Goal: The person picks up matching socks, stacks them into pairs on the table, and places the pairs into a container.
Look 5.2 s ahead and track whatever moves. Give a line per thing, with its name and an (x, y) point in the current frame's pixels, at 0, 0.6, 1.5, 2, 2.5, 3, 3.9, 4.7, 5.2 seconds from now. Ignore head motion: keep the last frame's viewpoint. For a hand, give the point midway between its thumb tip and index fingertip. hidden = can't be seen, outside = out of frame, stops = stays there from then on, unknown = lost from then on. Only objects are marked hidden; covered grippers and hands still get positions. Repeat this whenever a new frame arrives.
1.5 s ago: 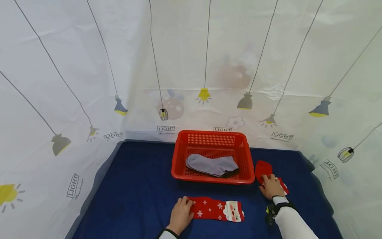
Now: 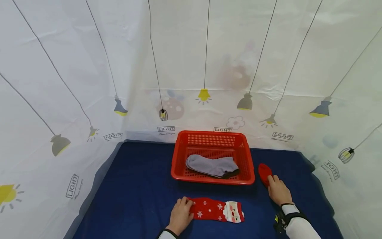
red Santa sock: (268, 179) (262, 185) (258, 200) (246, 203) (231, 200) (216, 198) (208, 203) stops
right hand: (265, 181) (262, 186) (258, 200) (249, 202) (234, 197) (220, 197) (212, 198) (214, 196) (218, 200)

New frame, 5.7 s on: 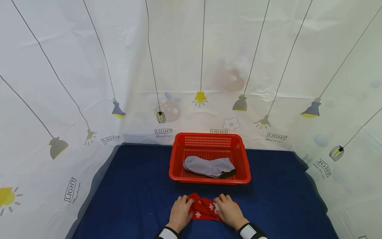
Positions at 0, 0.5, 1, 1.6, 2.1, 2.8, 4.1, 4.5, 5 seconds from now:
left hand: (193, 203) (192, 200) (192, 199) (192, 199) (191, 203) (196, 194) (196, 200) stops
right hand: (214, 203) (215, 202) (218, 200) (221, 197) (222, 202) (226, 196) (231, 199) (233, 202) (233, 202)

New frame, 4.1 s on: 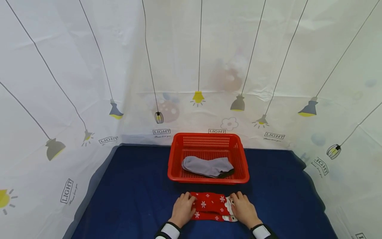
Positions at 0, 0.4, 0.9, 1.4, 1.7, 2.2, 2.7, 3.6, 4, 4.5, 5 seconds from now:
left hand: (195, 200) (194, 199) (193, 200) (192, 201) (189, 202) (185, 206) stops
right hand: (230, 198) (232, 202) (232, 202) (234, 199) (233, 200) (229, 203) (229, 207) (230, 205) (233, 203) (234, 203) (230, 205)

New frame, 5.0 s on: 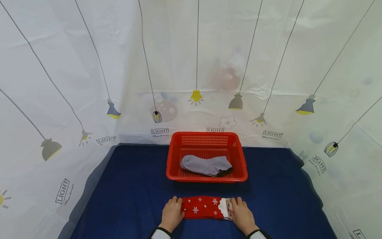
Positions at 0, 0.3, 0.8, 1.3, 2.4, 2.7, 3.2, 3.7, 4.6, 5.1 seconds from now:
red Santa sock: (207, 206) (207, 207) (207, 207) (206, 205) (206, 194) (206, 189) (206, 179) (206, 173) (207, 166) (206, 162)
left hand: (183, 204) (183, 204) (183, 206) (182, 203) (180, 193) (179, 188) (181, 178) (182, 171) (184, 164) (184, 161)
right hand: (229, 203) (229, 202) (229, 203) (230, 200) (232, 188) (232, 184) (232, 175) (231, 168) (230, 161) (227, 157)

